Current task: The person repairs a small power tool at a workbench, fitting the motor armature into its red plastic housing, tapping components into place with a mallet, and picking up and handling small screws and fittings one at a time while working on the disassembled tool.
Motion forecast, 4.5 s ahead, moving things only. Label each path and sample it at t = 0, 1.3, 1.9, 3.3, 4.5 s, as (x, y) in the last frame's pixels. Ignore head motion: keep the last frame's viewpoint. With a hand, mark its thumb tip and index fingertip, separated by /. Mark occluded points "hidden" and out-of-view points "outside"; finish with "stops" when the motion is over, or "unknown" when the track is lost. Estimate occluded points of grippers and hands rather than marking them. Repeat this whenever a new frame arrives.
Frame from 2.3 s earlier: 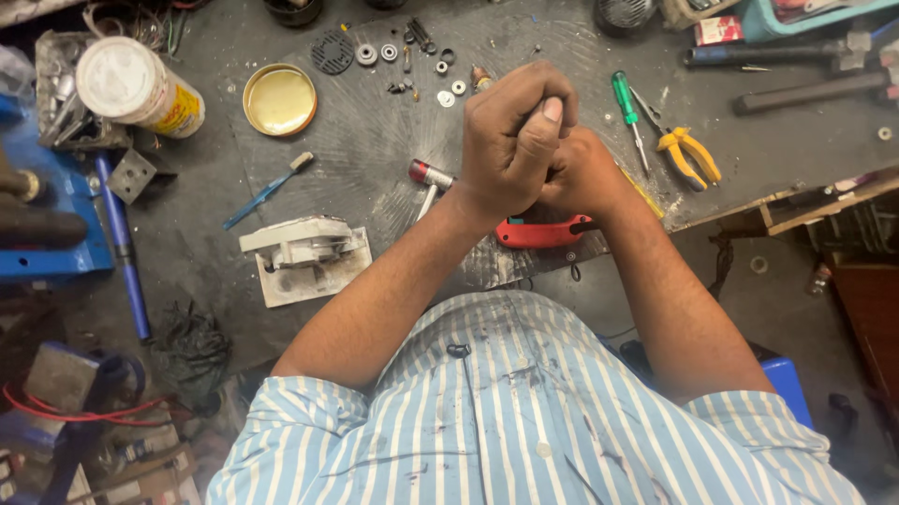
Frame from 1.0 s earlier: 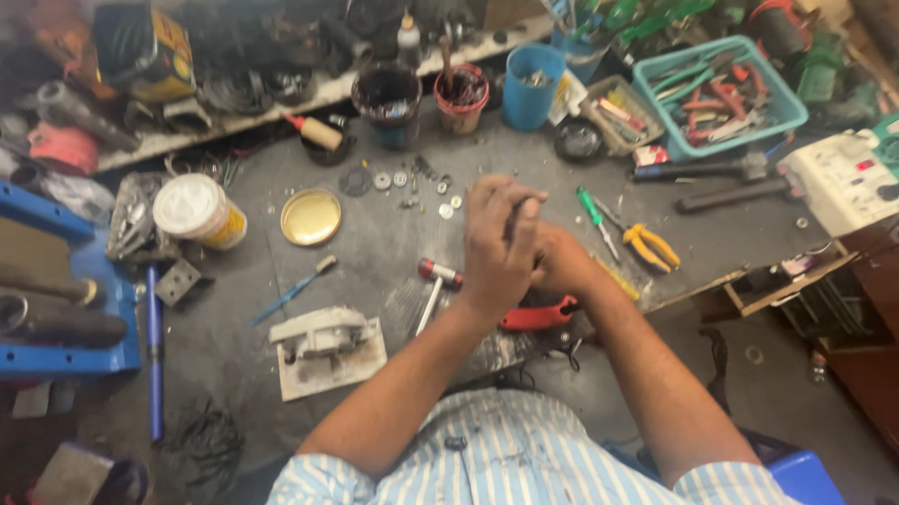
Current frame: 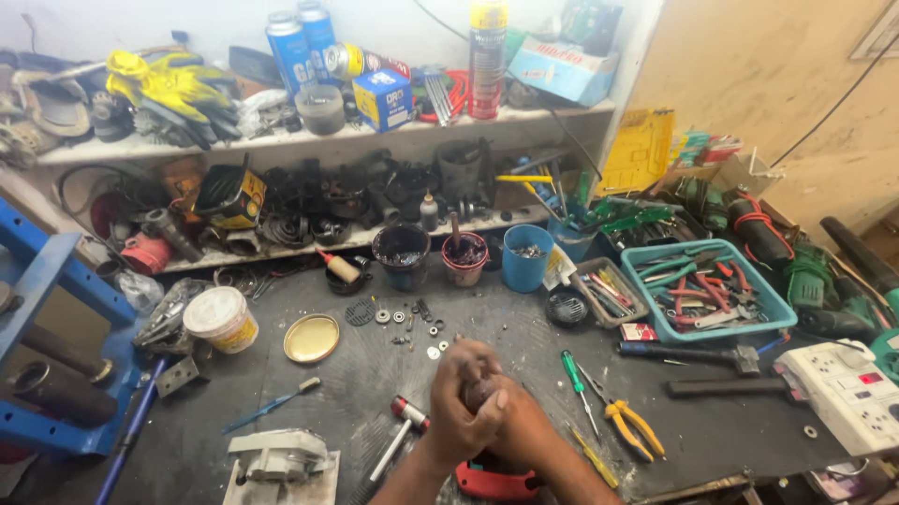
screwdriver with worn reddish handle: (483, 393) (465, 380) (480, 400) (474, 372) (480, 394)
left hand: (497, 385)/(481, 370) (471, 368)/(478, 364) (496, 378)/(506, 400) (481, 370)/(488, 369) (500, 390)/(492, 409)

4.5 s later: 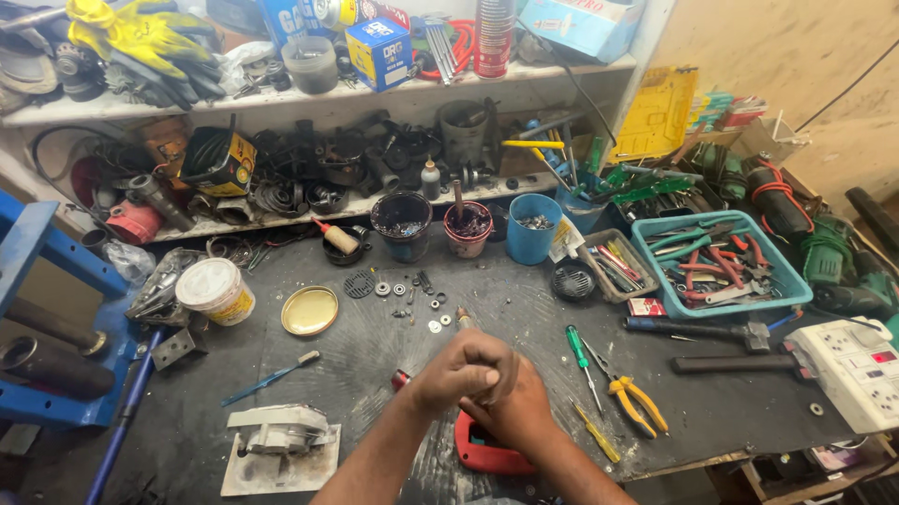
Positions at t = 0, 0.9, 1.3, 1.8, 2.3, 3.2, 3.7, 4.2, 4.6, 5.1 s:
screwdriver with worn reddish handle: (485, 372) (478, 357) (477, 368) (483, 367) (492, 355) (466, 368) (482, 374) (491, 357) (466, 346) (485, 342)
left hand: (505, 369)/(497, 387) (494, 339)/(495, 360) (495, 357)/(491, 381) (489, 351)/(496, 365) (502, 347)/(511, 357) (478, 349)/(479, 372) (499, 360)/(498, 378) (501, 349)/(506, 365) (472, 338)/(481, 345) (489, 340)/(502, 347)

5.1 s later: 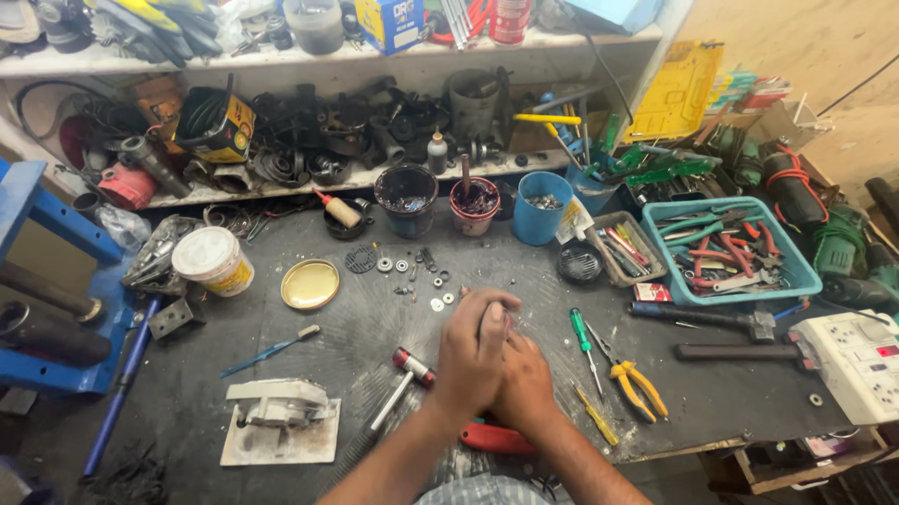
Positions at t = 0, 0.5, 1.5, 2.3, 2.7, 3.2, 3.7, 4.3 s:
screwdriver with worn reddish handle: (492, 323) (491, 331) (478, 340) (478, 346) (503, 381) (553, 360) (559, 359) (569, 385)
red plastic power tool housing: (496, 421) (499, 423) (492, 417) (491, 414) (504, 416) (509, 411) (510, 412) (512, 403)
left hand: (496, 321)/(508, 329) (500, 331)/(503, 334) (482, 326)/(493, 343) (475, 334)/(492, 342) (496, 397)/(494, 382) (539, 390)/(549, 371) (541, 392)/(543, 381) (547, 422)/(558, 419)
right hand: (473, 378)/(479, 347) (473, 373)/(473, 345) (476, 376)/(475, 367) (471, 375)/(481, 344) (504, 409)/(504, 340) (546, 357)/(537, 339) (575, 351)/(543, 342) (587, 382)/(549, 375)

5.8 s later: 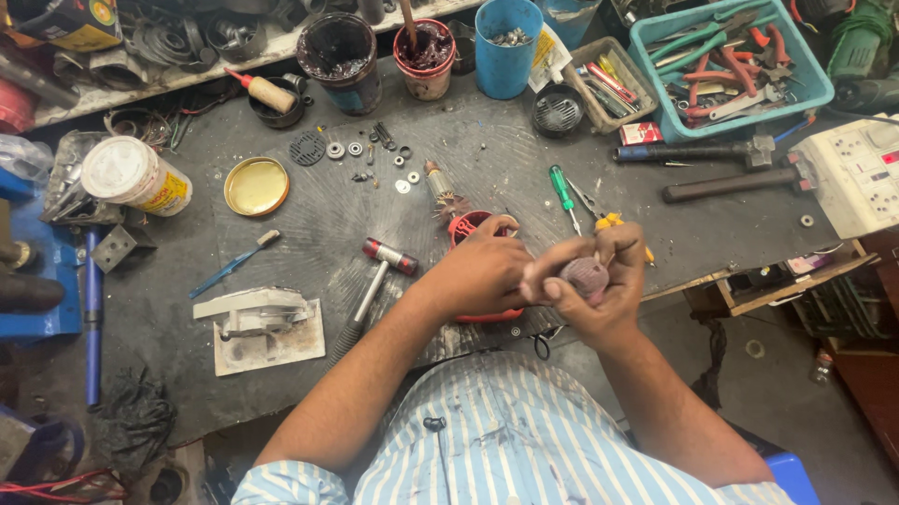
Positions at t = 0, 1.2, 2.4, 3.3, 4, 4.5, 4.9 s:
screwdriver with worn reddish handle: (582, 279) (555, 252) (546, 259) (544, 239) (552, 241) (549, 247) (566, 256)
left hand: (537, 303)/(533, 290) (544, 290)/(550, 280) (522, 289)/(530, 277) (527, 285)/(530, 274) (533, 274)/(518, 253) (526, 290)/(525, 262) (528, 291)/(529, 272)
right hand: (549, 284)/(593, 252) (555, 257)/(566, 221) (539, 288)/(524, 288) (528, 238)/(515, 229) (539, 253)/(540, 241) (514, 251)/(540, 229) (592, 260)/(565, 269)

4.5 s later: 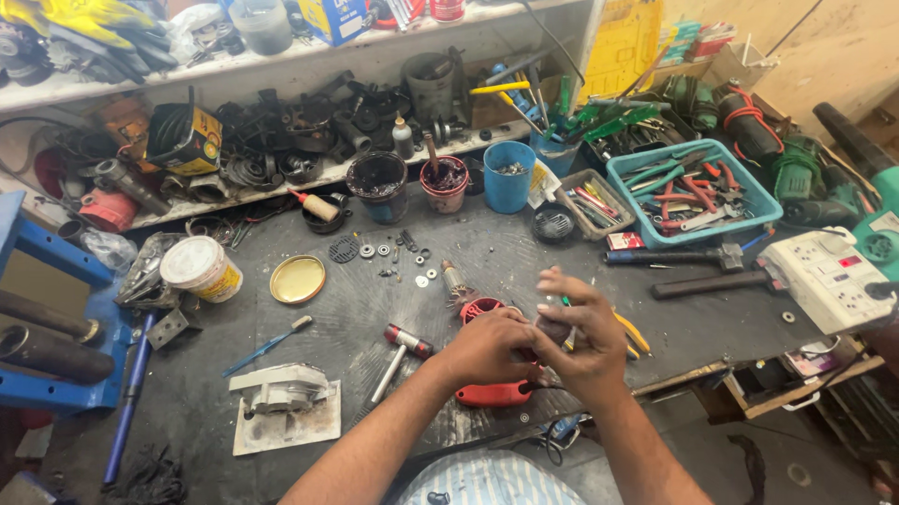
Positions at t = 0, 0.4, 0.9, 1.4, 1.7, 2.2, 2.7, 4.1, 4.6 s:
screwdriver with worn reddish handle: (555, 327) (569, 334) (562, 349) (566, 339) (557, 336) (561, 349) (565, 336) (589, 354) (591, 378)
left hand: (539, 376)/(537, 350) (541, 378)/(541, 362) (535, 374)/(541, 368) (539, 385)/(539, 368) (539, 376)/(544, 366) (526, 338)/(543, 309) (574, 337)/(580, 334) (612, 358)/(607, 343) (590, 409)/(592, 364)
right hand: (526, 331)/(546, 310) (590, 336)/(570, 347) (551, 359)/(549, 334) (575, 314)/(559, 316) (564, 351)/(563, 356) (558, 361)/(555, 328) (526, 379)/(538, 350) (532, 378)/(545, 343) (601, 327)/(591, 297)

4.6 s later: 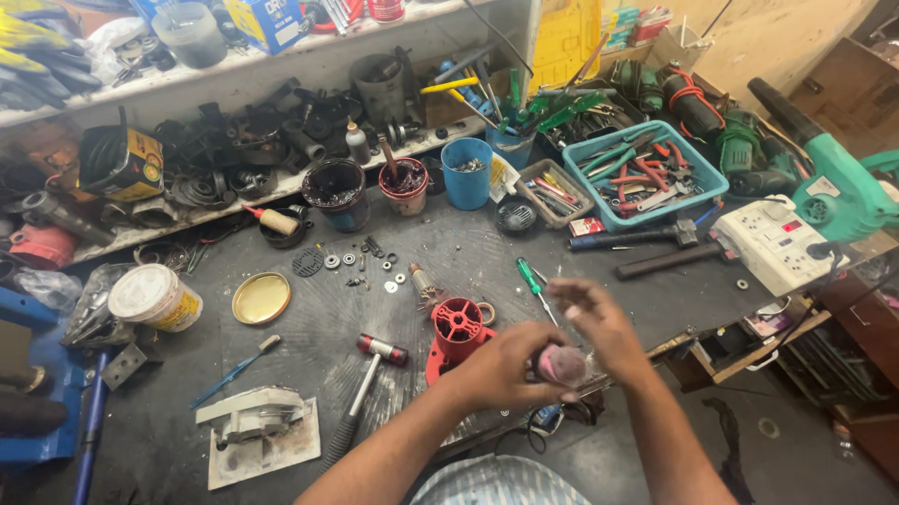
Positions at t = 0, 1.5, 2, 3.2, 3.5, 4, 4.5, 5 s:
screwdriver with worn reddish handle: (560, 366) (530, 337) (517, 327) (517, 344) (527, 331) (520, 340) (528, 338) (533, 330)
left hand: (561, 397)/(560, 353) (510, 379)/(503, 367) (514, 370)/(514, 355) (509, 372)/(501, 362) (509, 370)/(510, 363) (508, 375)/(508, 370) (508, 376)/(497, 373) (513, 371)/(508, 364)
right hand: (566, 315)/(555, 286) (540, 308)/(529, 310) (514, 328)/(509, 337) (522, 326)/(512, 329) (537, 339)/(530, 359) (532, 343)/(519, 356) (538, 332)/(521, 339) (537, 316)/(530, 314)

